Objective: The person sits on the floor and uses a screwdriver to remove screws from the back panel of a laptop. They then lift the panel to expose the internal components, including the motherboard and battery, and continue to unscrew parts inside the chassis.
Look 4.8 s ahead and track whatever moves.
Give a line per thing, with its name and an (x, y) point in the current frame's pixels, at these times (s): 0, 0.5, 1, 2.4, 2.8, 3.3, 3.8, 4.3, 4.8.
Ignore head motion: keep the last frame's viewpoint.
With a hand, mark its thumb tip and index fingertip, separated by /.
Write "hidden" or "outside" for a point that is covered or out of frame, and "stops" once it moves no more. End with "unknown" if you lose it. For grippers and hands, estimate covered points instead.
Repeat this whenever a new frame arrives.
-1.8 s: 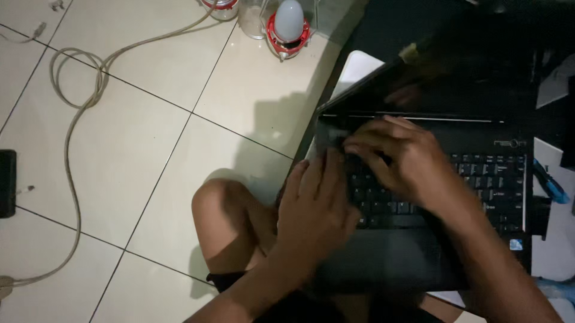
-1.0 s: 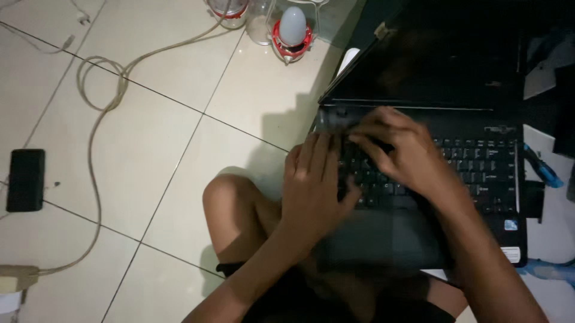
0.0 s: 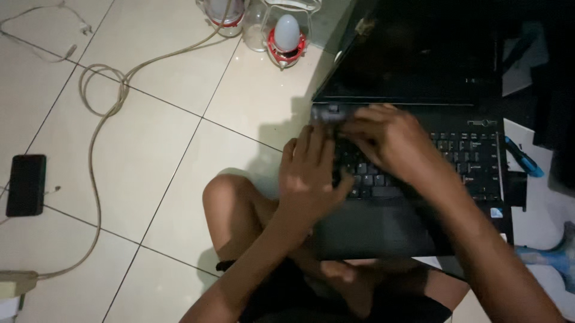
black Axioo laptop: (409, 151) (409, 152) (407, 149) (403, 143) stops
flat metal pry tool: (352, 126) (359, 174) (368, 109) hidden hidden hidden hidden hidden hidden
left hand: (347, 164)/(334, 136) (345, 164)/(335, 131) (346, 173)/(333, 133) (357, 169)/(340, 129) stops
right hand: (352, 142)/(347, 136) (353, 155)/(342, 141) (357, 124)/(348, 121) (381, 161)/(361, 135) (376, 151)/(358, 135) (369, 137)/(352, 126) (367, 137)/(355, 131) (375, 145)/(356, 128) (375, 144)/(357, 126)

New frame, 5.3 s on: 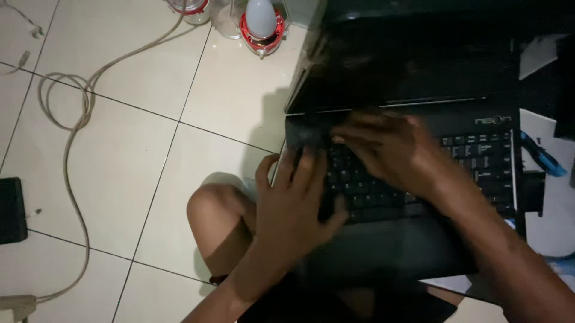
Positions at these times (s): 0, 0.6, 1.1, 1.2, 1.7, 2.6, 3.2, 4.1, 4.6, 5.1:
black Axioo laptop: (402, 160) (407, 159) (405, 158) (406, 158) (406, 162) (410, 158) (408, 151) (406, 145) stops
flat metal pry tool: hidden (355, 197) (349, 202) (349, 200) (345, 205) (385, 126) (400, 115) (400, 168) (399, 195) (400, 198)
left hand: (342, 195)/(324, 153) (341, 196)/(325, 151) (341, 198)/(327, 163) (338, 198)/(325, 159) (336, 205)/(323, 168) (352, 204)/(321, 151) (373, 193)/(327, 155) (385, 189)/(356, 155) (383, 191)/(377, 146) (385, 190)/(379, 152)
right hand: (350, 144)/(333, 133) (349, 169)/(336, 153) (341, 180)/(331, 162) (345, 177)/(334, 162) (340, 184)/(337, 166) (384, 138)/(377, 135) (396, 135)/(387, 130) (396, 173)/(384, 155) (398, 173)/(387, 157) (404, 176)/(393, 168)

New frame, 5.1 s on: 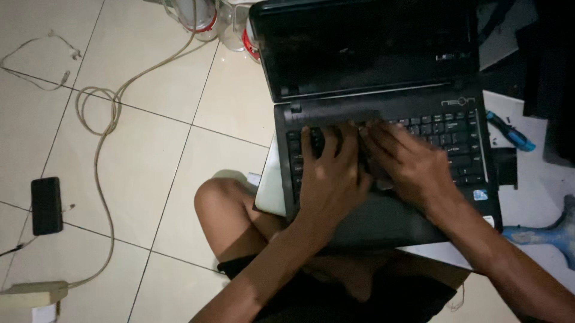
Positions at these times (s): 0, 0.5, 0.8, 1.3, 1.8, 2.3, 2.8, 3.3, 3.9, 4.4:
black Axioo laptop: (379, 124) (382, 126) (383, 125) (381, 123) (386, 119) (382, 128) (391, 133) (385, 131) (409, 176) (401, 170)
flat metal pry tool: (379, 172) (418, 150) (444, 135) (495, 106) (569, 118) outside (526, 139) (530, 147) stops
left hand: (365, 166)/(356, 131) (367, 166)/(356, 140) (365, 164)/(353, 130) (398, 160)/(396, 121) (435, 177)/(437, 120) (440, 182)/(451, 142) (327, 158)/(321, 113) outside (430, 185)/(436, 151) (368, 254)/(386, 235)
right hand: (382, 153)/(372, 146) (373, 160)/(362, 147) (387, 183)/(371, 159) (501, 119)/(497, 106) (544, 118)/(538, 106) (556, 161)/(549, 148) (505, 157)/outside (484, 205)/(498, 175) (490, 203)/(496, 176) (541, 188)/(500, 206)

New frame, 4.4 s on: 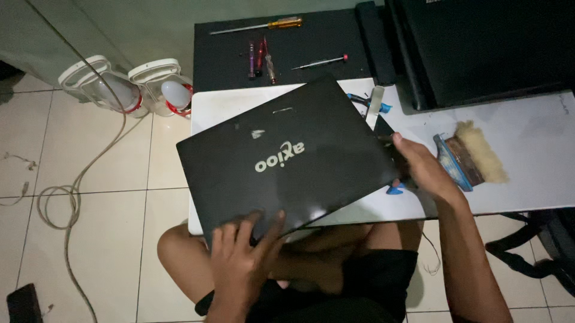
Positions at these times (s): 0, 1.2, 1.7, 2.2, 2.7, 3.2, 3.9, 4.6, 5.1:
black Axioo laptop: (286, 160) (280, 167) (278, 115) (245, 134) (257, 151) (266, 162) (272, 161) (284, 161) (280, 150)
blue and black screwdriver: (367, 102) (367, 102) (367, 102) (367, 102) (367, 102) (367, 102) (364, 95) (430, 75) (373, 88)
left hand: (282, 237)/(282, 213) (270, 245)/(291, 194) (240, 139)/(225, 129) (200, 113)/(208, 105) (220, 108)/(220, 105) (237, 120)/(234, 113) (248, 115)/(240, 113) (266, 115)/(256, 105) (261, 107)/(249, 98)
right hand: (394, 136)/(383, 160) (352, 152)/(380, 181) (378, 106)/(373, 77) (322, 101)/(331, 91) (325, 129)/(346, 132) (343, 146)/(352, 148) (368, 104)/(369, 96) (423, 71)/(406, 83) (369, 91)/(370, 83)

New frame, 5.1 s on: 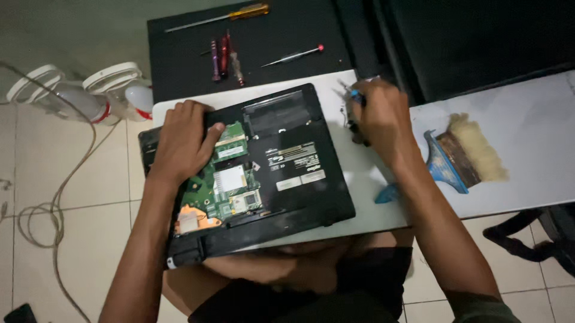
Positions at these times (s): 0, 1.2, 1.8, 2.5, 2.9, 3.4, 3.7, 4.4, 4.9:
blue and black screwdriver: (356, 96) (337, 97) (369, 96) (350, 106) (358, 102) (352, 104) (338, 109) (311, 122) (318, 123)
right hand: (351, 100)/(352, 89) (333, 100)/(335, 95) (362, 102)/(360, 96) (349, 117)/(351, 108) (348, 111)/(358, 102) (341, 116)/(354, 115) (330, 116)/(333, 109) (308, 125)/(310, 117) (325, 127)/(323, 123)

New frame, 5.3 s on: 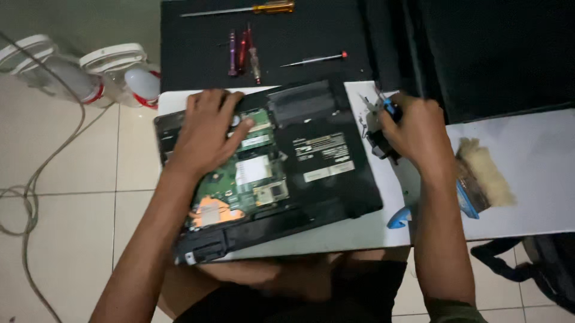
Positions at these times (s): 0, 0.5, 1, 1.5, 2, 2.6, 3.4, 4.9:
blue and black screwdriver: (389, 106) (392, 64) (368, 65) (301, 105) (290, 134) (290, 143) (315, 151) (267, 153)
left hand: (252, 122)/(243, 99) (249, 122)/(242, 99) (249, 125)/(241, 100) (247, 122)/(241, 100) (248, 122)/(241, 102) (247, 122)/(240, 100) (247, 121)/(239, 98) (277, 162)/(276, 154)
right hand: (384, 115)/(387, 105) (381, 76)/(382, 65) (367, 81)/(367, 73) (285, 123)/(284, 122) (275, 150)/(274, 151) (280, 161)/(277, 153) (309, 162)/(300, 147) (265, 150)/(293, 146)

